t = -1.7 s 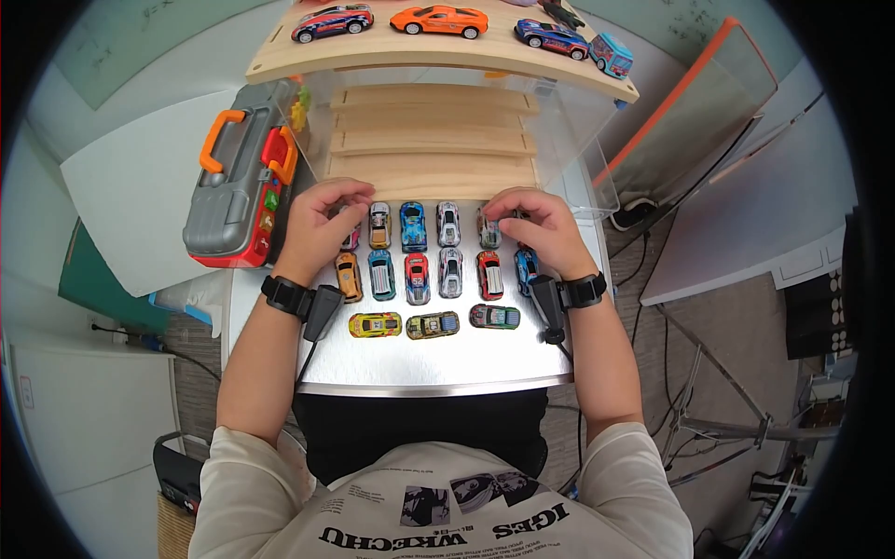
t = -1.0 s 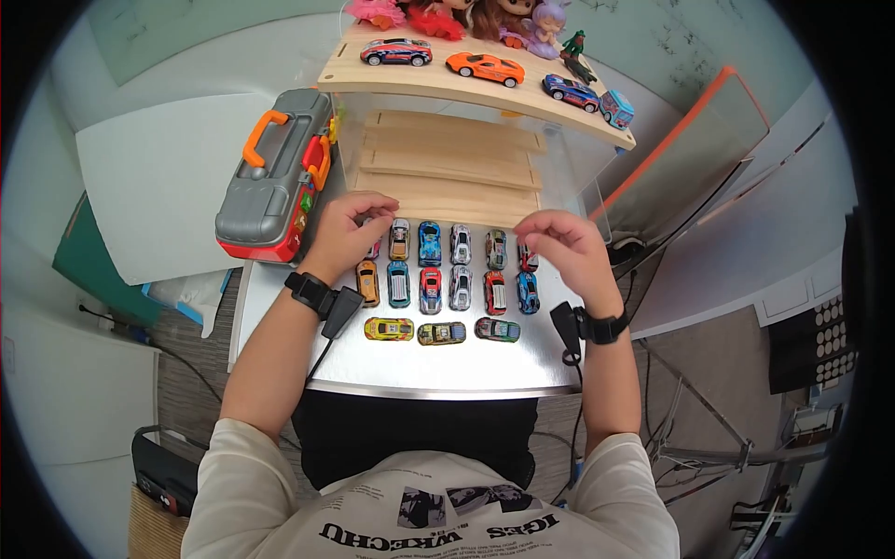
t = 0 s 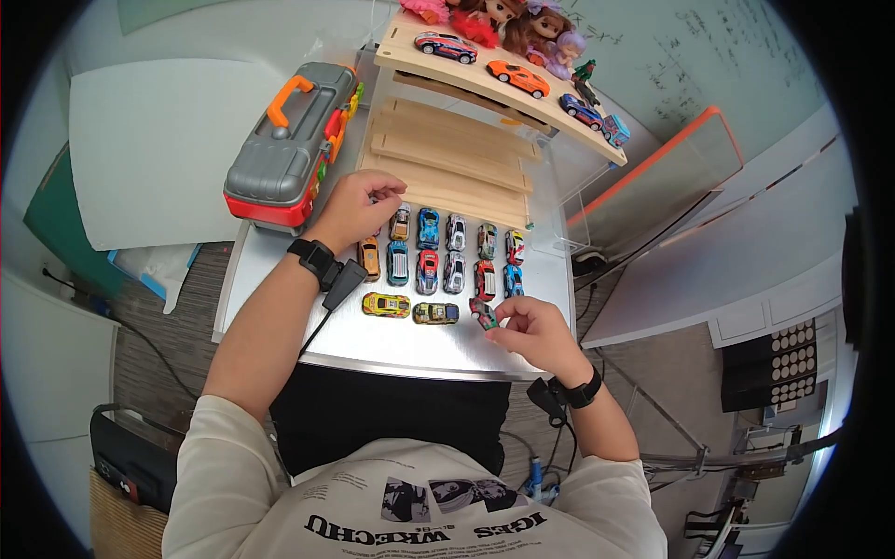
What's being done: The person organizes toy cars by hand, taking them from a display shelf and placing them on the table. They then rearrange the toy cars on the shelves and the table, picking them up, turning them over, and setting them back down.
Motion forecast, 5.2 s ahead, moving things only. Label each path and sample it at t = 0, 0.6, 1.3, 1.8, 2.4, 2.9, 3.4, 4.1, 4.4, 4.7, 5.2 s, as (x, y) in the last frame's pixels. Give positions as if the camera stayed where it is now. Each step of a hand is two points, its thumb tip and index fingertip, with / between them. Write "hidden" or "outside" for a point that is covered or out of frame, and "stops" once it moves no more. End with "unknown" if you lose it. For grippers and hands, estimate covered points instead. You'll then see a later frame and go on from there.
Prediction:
dark green toy car: (484, 316) (486, 255) (428, 89) (403, 102) stops
red toy car with striped roof: (485, 279) (485, 279) (485, 279) (485, 279) (485, 279) (485, 278) (487, 236) (449, 113) stops
right hand: (493, 336)/(498, 320) (488, 268)/(489, 251) (427, 100)/(436, 84) (415, 113)/(420, 97) (471, 188)/(473, 185) (484, 288)/(507, 293) (485, 249)/(502, 247) (454, 121)/(463, 110) (453, 122)/(459, 107) (468, 125)/(474, 107) (507, 292)/(531, 295)

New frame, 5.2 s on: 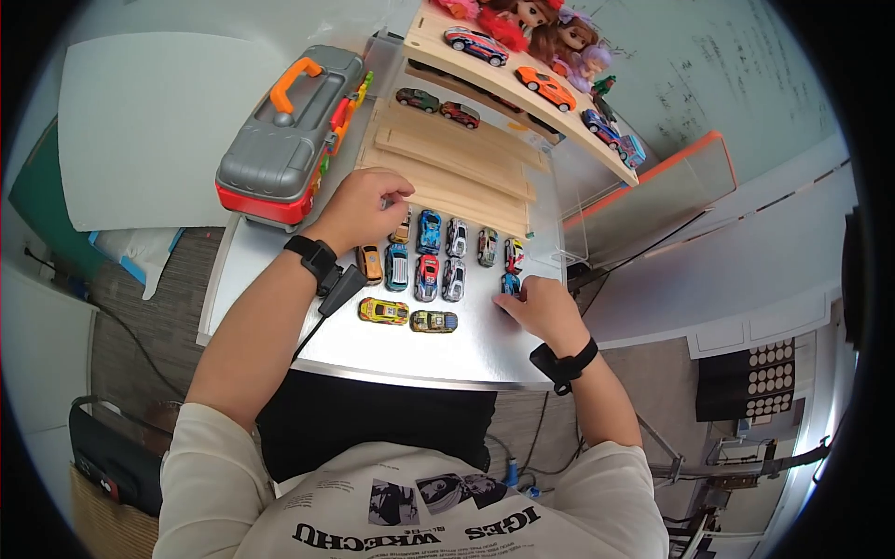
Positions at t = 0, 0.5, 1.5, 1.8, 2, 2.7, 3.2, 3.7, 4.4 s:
blue and black toy car: (510, 286) (516, 211) (496, 130) stops
red, yellow and white toy car: (513, 256) (513, 256) (513, 256) (513, 256) (513, 256) (536, 158) (528, 144) stops
right hand: (505, 302)/(528, 305) (517, 225)/(526, 215) (497, 143)/(504, 125) (509, 170)/(518, 162) (509, 234)/(523, 237) (534, 167)/(542, 160) (528, 150)/(532, 139) (516, 161)/(523, 162) (516, 215)/(516, 230)

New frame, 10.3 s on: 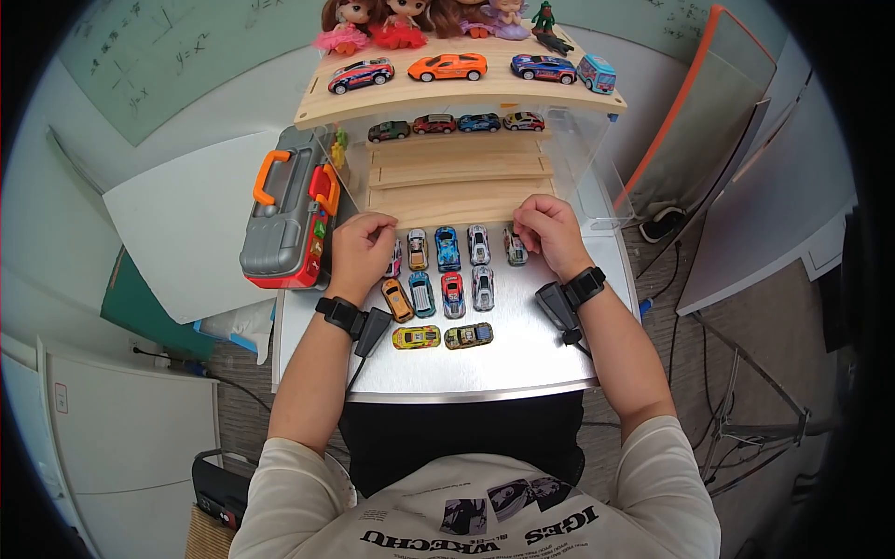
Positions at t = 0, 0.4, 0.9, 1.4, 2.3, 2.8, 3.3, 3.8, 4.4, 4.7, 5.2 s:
olive and yellow patterned toy car: (468, 335) (468, 335) (468, 335) (468, 335) (468, 335) (468, 335) (467, 337) (467, 321) (397, 162) (389, 168) (391, 169)

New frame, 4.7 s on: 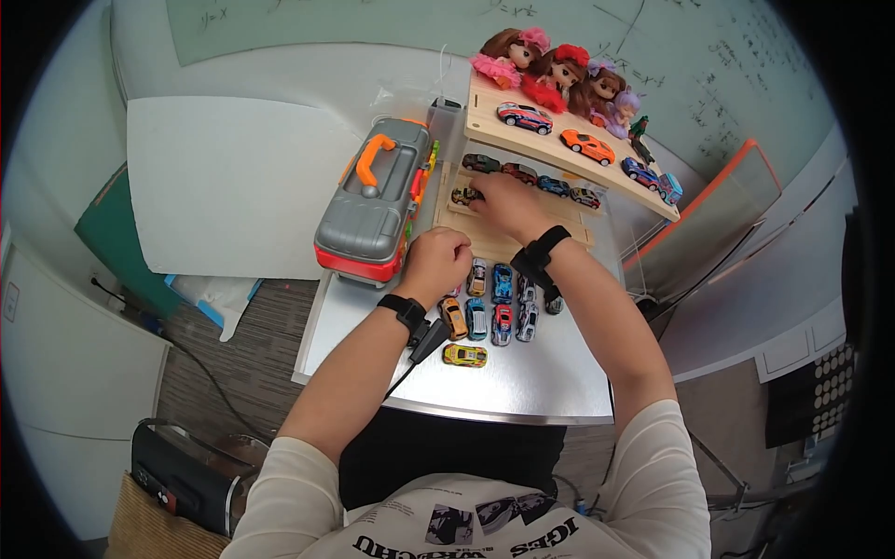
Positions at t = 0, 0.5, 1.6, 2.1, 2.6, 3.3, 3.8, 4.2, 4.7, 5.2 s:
silver and white toy car: hidden hidden (553, 258) (546, 256) (550, 248) (544, 234) (512, 206) stops
gray and green toy car: (554, 302) (554, 302) (554, 302) (554, 302) (554, 302) (554, 302) (554, 299) (553, 297) (553, 294) (560, 245)
right hand: (474, 202)/(478, 190) (510, 236)/(520, 235) (568, 259)/(543, 244) (547, 271)/(544, 252) (553, 262)/(551, 243) (547, 245)/(548, 232) (514, 216)/(518, 200) (514, 217)/(518, 196) (552, 298)/(571, 298) (564, 257)/(557, 252)

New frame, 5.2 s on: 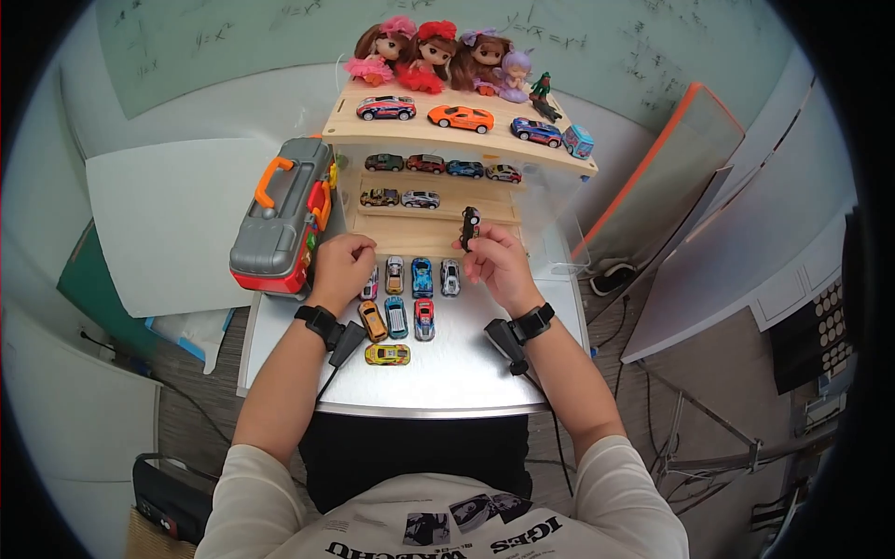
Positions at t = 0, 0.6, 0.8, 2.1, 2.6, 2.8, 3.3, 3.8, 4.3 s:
gray and green toy car: (470, 228) (464, 240) (465, 240) (472, 201) (461, 202) stops
silver and white toy car: (450, 277) (450, 277) (450, 277) (450, 277) (450, 277) (450, 277) (450, 277) (449, 275) (468, 248)
right hand: (475, 239)/(466, 235) (473, 253)/(462, 243) (472, 251)/(465, 245) (478, 212)/(482, 195) (468, 210)/(466, 197) (468, 211)/(467, 196) (459, 227)/(470, 220) (448, 281)/(464, 282) (476, 246)/(468, 254)

